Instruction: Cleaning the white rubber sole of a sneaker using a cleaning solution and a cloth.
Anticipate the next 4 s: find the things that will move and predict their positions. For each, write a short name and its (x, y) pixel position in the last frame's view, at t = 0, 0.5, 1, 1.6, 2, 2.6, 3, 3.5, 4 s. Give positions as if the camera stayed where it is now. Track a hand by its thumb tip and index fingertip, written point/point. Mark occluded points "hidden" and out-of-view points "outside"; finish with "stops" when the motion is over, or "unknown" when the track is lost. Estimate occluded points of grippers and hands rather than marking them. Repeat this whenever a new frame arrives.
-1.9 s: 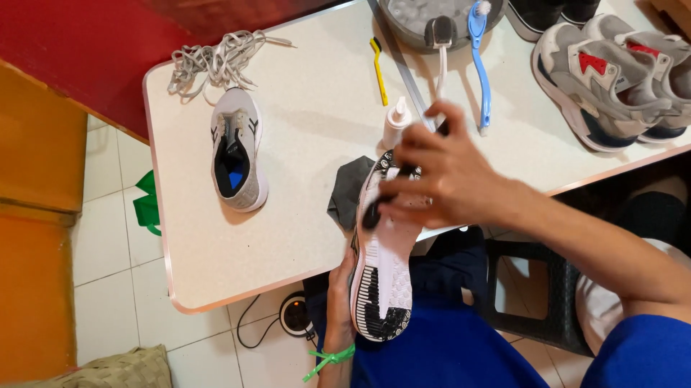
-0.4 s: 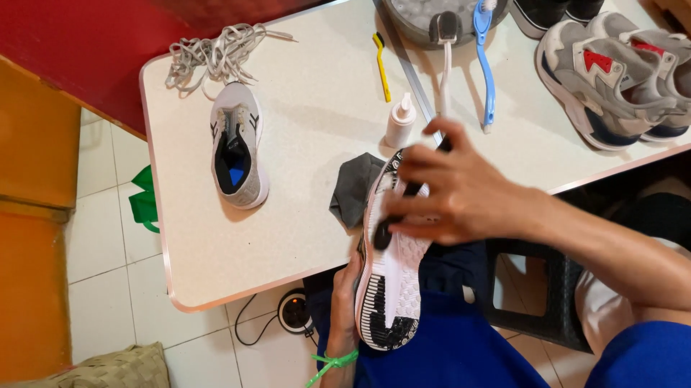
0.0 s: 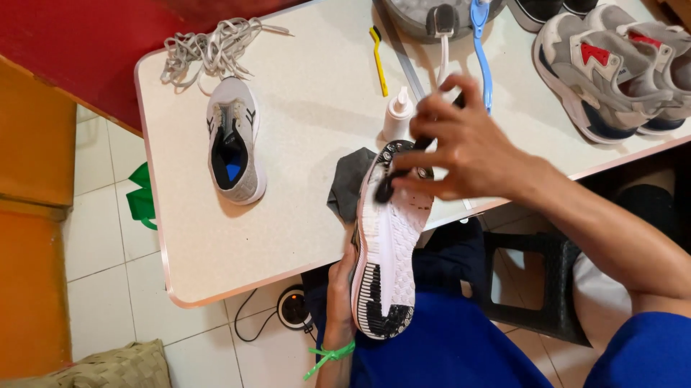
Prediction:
black scrub brush: (421, 145) (408, 189) (403, 177) (398, 208) (398, 215) (413, 168) (399, 212) (424, 130) (403, 186)
left hand: (353, 248)/(380, 247) (351, 247)/(375, 243) (351, 249)/(371, 266) (350, 246)/(375, 238) (354, 248)/(379, 239) (353, 247)/(380, 243) (354, 247)/(380, 243) (350, 249)/(374, 258) (351, 243)/(374, 234)
right hand: (391, 184)/(394, 166) (378, 228)/(387, 213) (376, 215)/(378, 197) (379, 249)/(382, 225) (379, 254)/(389, 235) (382, 203)/(388, 185) (377, 247)/(390, 227) (390, 159)/(400, 140) (374, 223)/(380, 203)

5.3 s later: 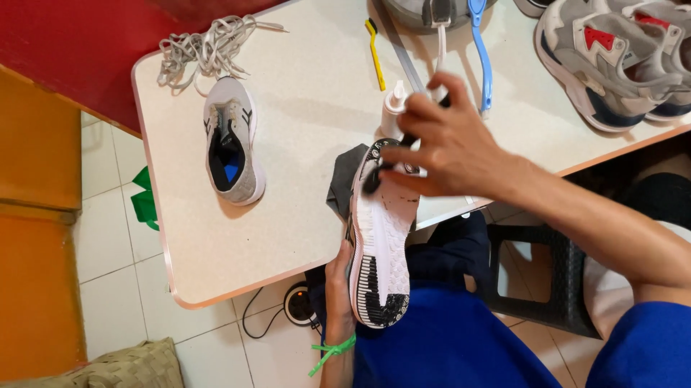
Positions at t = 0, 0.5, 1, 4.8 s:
grey sneaker with white and black sole: (381, 234) (383, 238) (382, 237) (360, 239)
black scrub brush: (407, 141) (389, 202) (425, 124) outside
left hand: (346, 241)/(369, 231) (350, 244)/(373, 235) (347, 243)/(371, 240) (325, 296)/(349, 280)
right hand: (375, 170)/(386, 152) (372, 238)/(384, 220) (384, 155)/(385, 133) (505, 34)/(524, 5)

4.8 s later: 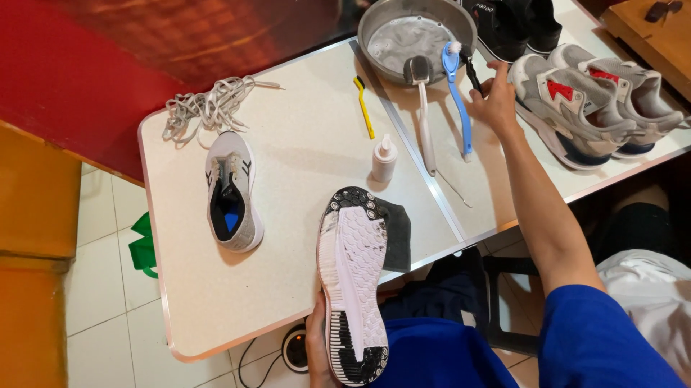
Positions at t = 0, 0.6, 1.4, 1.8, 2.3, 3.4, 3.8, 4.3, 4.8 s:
grey sneaker with white and black sole: (353, 286) (337, 274) (329, 283) (324, 289) (330, 290) (328, 292) (335, 295) (332, 288) (332, 288)
black scrub brush: (472, 73) (461, 90) stops
dark grey cloth: (395, 234) (395, 234) (332, 235) (345, 235) (362, 225) (345, 226) (353, 223) (360, 247) (352, 243)
left hand: (320, 347)/(343, 328) (317, 348)/(336, 330) (296, 300)/(320, 299) (289, 307)/(315, 319) (296, 308)/(313, 335) (292, 310)/(319, 318) (297, 311)/(321, 328) (297, 308)/(315, 327) (299, 307)/(316, 331)
right hand: (475, 91)/(488, 67) (452, 113)/(457, 113) (334, 221)/(339, 214) (338, 283)/(332, 283) (332, 236)/(329, 232) (350, 254)/(340, 257) (356, 250)/(345, 251) (362, 300)/(346, 296) (362, 272)/(346, 274)

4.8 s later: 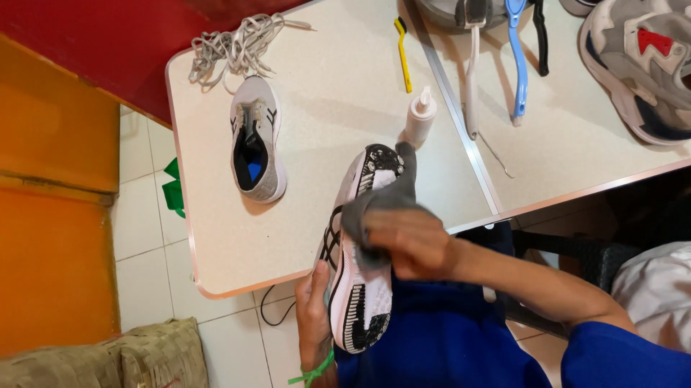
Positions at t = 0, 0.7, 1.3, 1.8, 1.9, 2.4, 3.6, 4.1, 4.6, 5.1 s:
dark grey cloth: (380, 207) (394, 216) (404, 210) (403, 209) (408, 205) (392, 219) (395, 235) (387, 235) (406, 199) (413, 195)
left hand: (320, 265)/(335, 290) (321, 263)/(331, 288) (333, 268)/(331, 300) (327, 275)/(325, 308) (325, 275)/(325, 308) (318, 272)/(321, 307) (321, 267)/(343, 281) (320, 265)/(345, 266) (322, 265)/(347, 270) (323, 264)/(341, 284)
right hand: (388, 238)/(371, 239) (392, 261)/(372, 259) (408, 239)/(398, 238) (425, 184)/(418, 186) (427, 179)/(419, 175) (379, 219)/(377, 218) (378, 212)/(360, 212) (371, 208)/(360, 203) (368, 230)/(357, 232) (371, 232)/(364, 229)

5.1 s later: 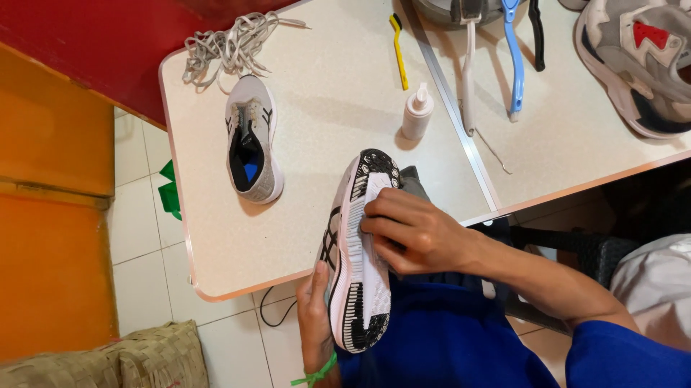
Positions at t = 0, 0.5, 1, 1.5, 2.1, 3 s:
grey sneaker with white and black sole: (356, 251) (350, 249) (337, 228) (347, 237) (310, 227) (342, 212)
dark grey cloth: (408, 190) (392, 234) (379, 224) (392, 195) (392, 201) (392, 201)
white foam pump bottle: (417, 113) (417, 113) (417, 113) (417, 113) (417, 113) (465, 103)
left hand: (319, 261)/(337, 281) (314, 260)/(335, 268) (299, 249)/(319, 274) (306, 254)/(322, 281) (286, 246)/(300, 222) (318, 234)/(329, 212)
right hand: (366, 228)/(359, 226) (375, 198)/(367, 194) (378, 205)/(373, 201) (360, 209)/(356, 201) (475, 121)/(478, 111) (472, 108)/(507, 38)

